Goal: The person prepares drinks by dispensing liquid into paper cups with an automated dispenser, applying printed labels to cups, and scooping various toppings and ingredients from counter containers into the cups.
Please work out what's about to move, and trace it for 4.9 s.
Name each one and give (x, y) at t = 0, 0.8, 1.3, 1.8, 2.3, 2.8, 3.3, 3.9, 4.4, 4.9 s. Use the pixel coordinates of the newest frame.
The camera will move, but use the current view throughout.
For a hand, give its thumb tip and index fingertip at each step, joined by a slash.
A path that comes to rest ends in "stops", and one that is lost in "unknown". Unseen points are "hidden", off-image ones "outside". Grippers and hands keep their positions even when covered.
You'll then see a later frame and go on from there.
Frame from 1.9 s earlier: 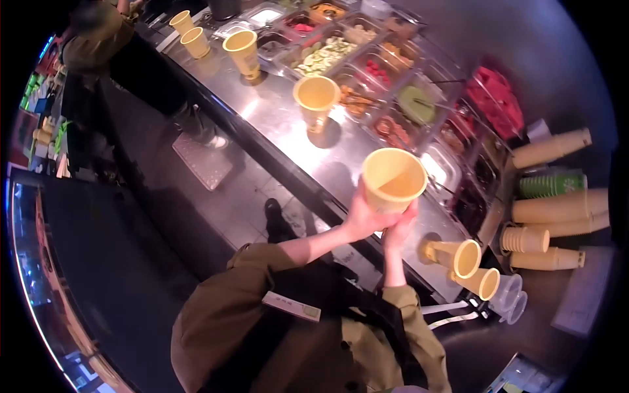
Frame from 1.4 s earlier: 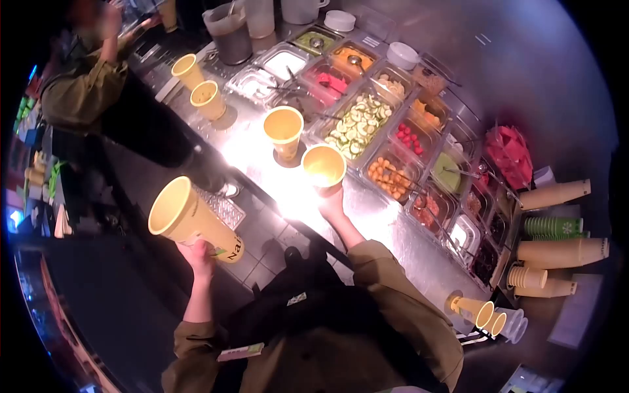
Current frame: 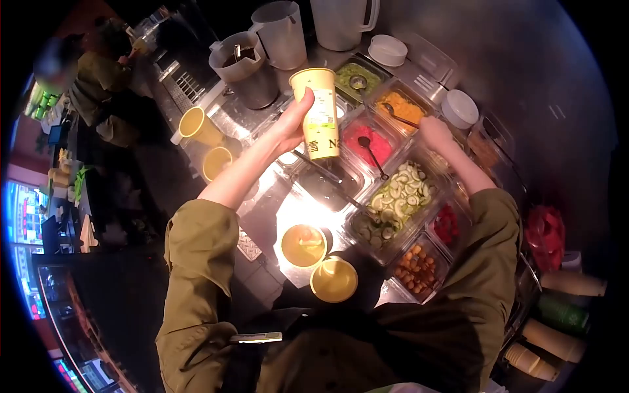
yellow paper cup: (317, 113) (347, 98) (371, 97) (383, 84) (375, 83) (366, 82) (324, 88) (309, 98) (339, 108) (334, 119)
small steel ladle: (403, 118) (421, 122) (431, 124) (439, 97) (428, 98) (435, 100) (408, 121) stops
black measuring spoon: (374, 157) (374, 157) (374, 157) (374, 157) (374, 157) (374, 157) (368, 145) (379, 148) (395, 120) (388, 93)
left hand: (310, 88)/(329, 97) (350, 79)/(347, 82) (378, 79)/(373, 80) (383, 100)/(372, 65) unknown
right hand: (425, 132)/(427, 132) (446, 135)/(447, 141) (447, 140)/(445, 146) (468, 130)/(466, 136) (467, 137)/(461, 137) (459, 131)/(453, 134) (374, 153)/(377, 153) (391, 155)/(388, 155) (415, 136)/(409, 128) (409, 123)/(405, 110)

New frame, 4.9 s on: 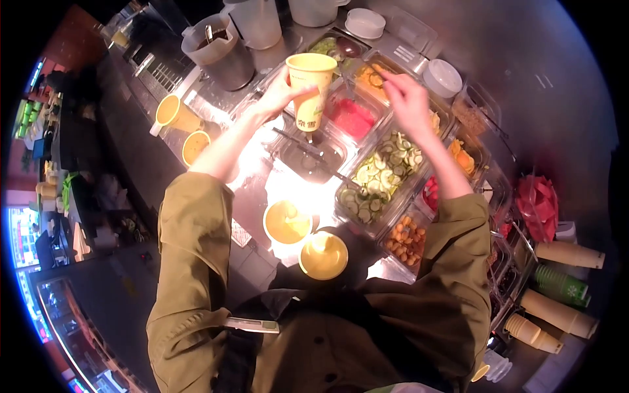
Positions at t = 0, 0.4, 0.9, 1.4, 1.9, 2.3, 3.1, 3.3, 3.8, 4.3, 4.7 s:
yellow paper cup: (311, 90) (254, 77) (245, 87) (261, 83) (258, 57) (259, 43) (276, 15) (271, 13) (270, 11) (269, 10) (267, 3)
black measuring spoon: (366, 62) (353, 131) (359, 124) (364, 117) stops
steel ladle with flat handle: hidden (321, 99) (311, 91) (308, 78) (310, 60) (318, 91) (328, 96) stops
long ladle with black handle: hidden hidden hidden hidden hidden hidden (259, 5) outside outside outside outside
left hand: (315, 86)/(309, 64) (260, 66)/(243, 60) (255, 78)/(234, 67) (266, 94)/(250, 73) (268, 68)/(246, 50) (269, 52)/(242, 37) (282, 25)/(256, 13) (281, 19)/(251, 9) (281, 18)/(249, 9) (281, 14)/(249, 9) (280, 5)/(250, 3)
right hand: (388, 88)/(384, 76) (354, 125)/(361, 121) (326, 107)/(330, 104) (337, 100)/(341, 105) (340, 92)/(339, 90) (334, 89)/(338, 88) outside outside outside outside outside

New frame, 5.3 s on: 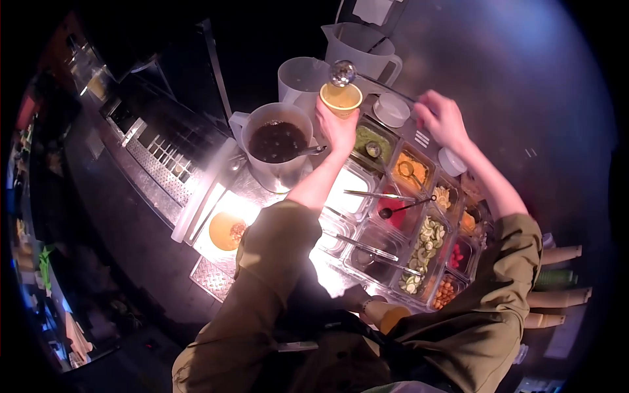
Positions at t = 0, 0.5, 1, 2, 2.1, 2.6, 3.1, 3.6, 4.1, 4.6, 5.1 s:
yellow paper cup: (341, 100) (355, 120) (522, 311) (458, 343) stops
yellow paper cup: (418, 329) (418, 329) (418, 329) (418, 329) (418, 329) (418, 329) (418, 329) (418, 329) (391, 281) (420, 327) (435, 321)
yellow paper cup: (497, 368) (497, 368) (497, 368) (534, 327) (527, 324) (443, 151) (406, 132) (405, 145) (418, 203) (417, 171) (415, 139)
left hand: (357, 111)/(320, 93) (369, 132)/(338, 108) (549, 320)/(556, 292) (502, 370)/(515, 342) (526, 332)/(530, 308) (448, 122)/(445, 138) (418, 144)/(403, 122) (407, 162)/(399, 131) (449, 201)/(442, 183) (456, 180)/(449, 174) (424, 156)/(403, 128)
right hand: (418, 105)/(419, 106) (334, 77)/(340, 73) (571, 341)/(573, 339) (516, 355)/(534, 335) (506, 346)/(531, 318) (440, 195)/(441, 199) (443, 198)/(444, 199) (436, 208)/(434, 211) (390, 296)/(406, 272) (407, 336)/(419, 327) (442, 199)/(448, 190)

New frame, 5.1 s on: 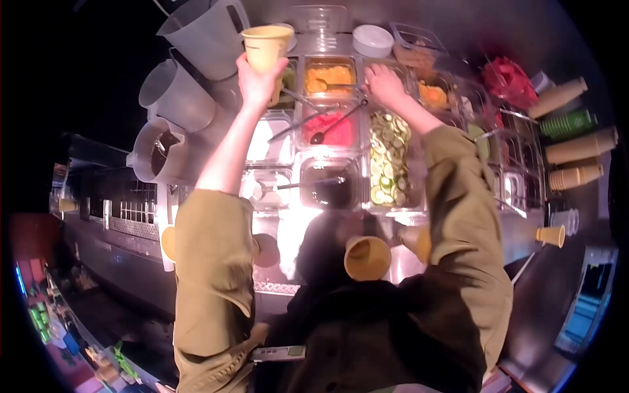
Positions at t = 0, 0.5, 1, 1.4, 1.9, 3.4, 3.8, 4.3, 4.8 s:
yellow paper cup: (266, 54) (273, 70) (274, 79) (304, 51) (307, 49) (272, 112) (295, 127) (252, 103) (216, 92)
small steel ladle: (340, 86) (344, 86) (349, 72) (346, 44) (354, 53) (336, 82) stops
black measuring spoon: (339, 121) (339, 121) (339, 121) (339, 121) (339, 121) (329, 133) (335, 114) (357, 120) (343, 122)
left hand: (286, 61)/(251, 54) (284, 81)/(260, 64) (282, 93)/(264, 70) (315, 67)/(288, 47) (316, 66)/(289, 44) (278, 121)/(273, 100) (289, 150)/(288, 114) (267, 124)/(256, 96) (231, 97)/(198, 87)
right hand: (365, 87)/(368, 74) (358, 90)/(371, 81) (373, 79)/(381, 82) (398, 62)/(394, 57) (393, 67)/(394, 69) (344, 133)/(349, 130) (364, 120)/(359, 108) (392, 127)/(388, 119) (151, 63)/(167, 57)

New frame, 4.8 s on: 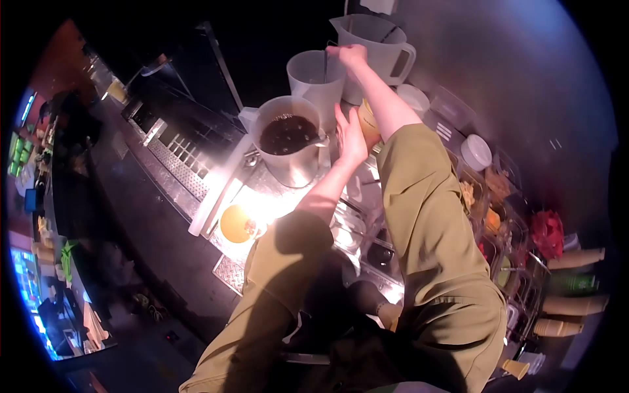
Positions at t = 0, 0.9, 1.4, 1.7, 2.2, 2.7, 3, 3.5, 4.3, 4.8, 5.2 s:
yellow paper cup: (369, 122) (352, 97) (344, 85) (345, 85) (341, 102) (356, 130) (360, 137) (348, 154) (350, 152) (376, 208) (453, 323)
steel ladle with flat handle: (462, 204) (462, 204) (462, 204) (462, 204) (462, 204) (385, 183) (389, 190) (411, 198) (444, 181) (403, 214) hidden
long ladle with black handle: (326, 61) (333, 49) (372, 81) (373, 79) hidden hidden hidden hidden hidden hidden hidden
left hand: (376, 137)/(356, 105) (369, 110)/(331, 97) (367, 93)/(329, 90) (366, 97)/(326, 86) (365, 115)/(326, 106) (376, 145)/(341, 127) (377, 156)/(344, 132) (363, 172)/(334, 151) (370, 171)/(335, 152) (413, 226)/(381, 184) unknown
right hand: (324, 45)/(334, 51) (345, 16)/(348, 28) (402, 103)/(385, 94) (415, 106)/(408, 93) (340, 48)/(349, 50) (402, 181)/(401, 176) (409, 187)/(414, 183) (436, 198)/(441, 197) (481, 201)/(477, 201) (409, 207)/(408, 205) unknown

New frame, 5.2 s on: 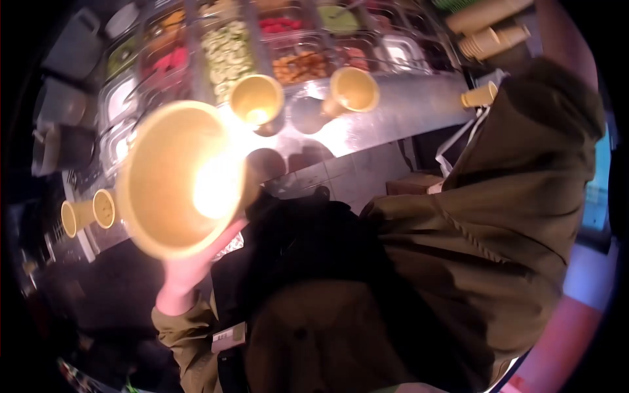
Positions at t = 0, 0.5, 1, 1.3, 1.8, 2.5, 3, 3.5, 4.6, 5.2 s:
yellow paper cup: (184, 88) (393, 109) (396, 95) (396, 95) hidden hidden hidden hidden hidden hidden
yellow paper cup: (480, 95) (480, 95) (507, 44) outside hidden (79, 39) (91, 32) (123, 13) (91, 42) (97, 63)
small steel ladle: hidden hidden hidden hidden (161, 24) (164, 22) (169, 18) outside (152, 27) (152, 27)
black measuring spoon: (157, 57) (157, 57) (157, 57) (157, 57) (157, 57) (157, 57) (157, 57) (157, 57) (157, 57) (152, 70)

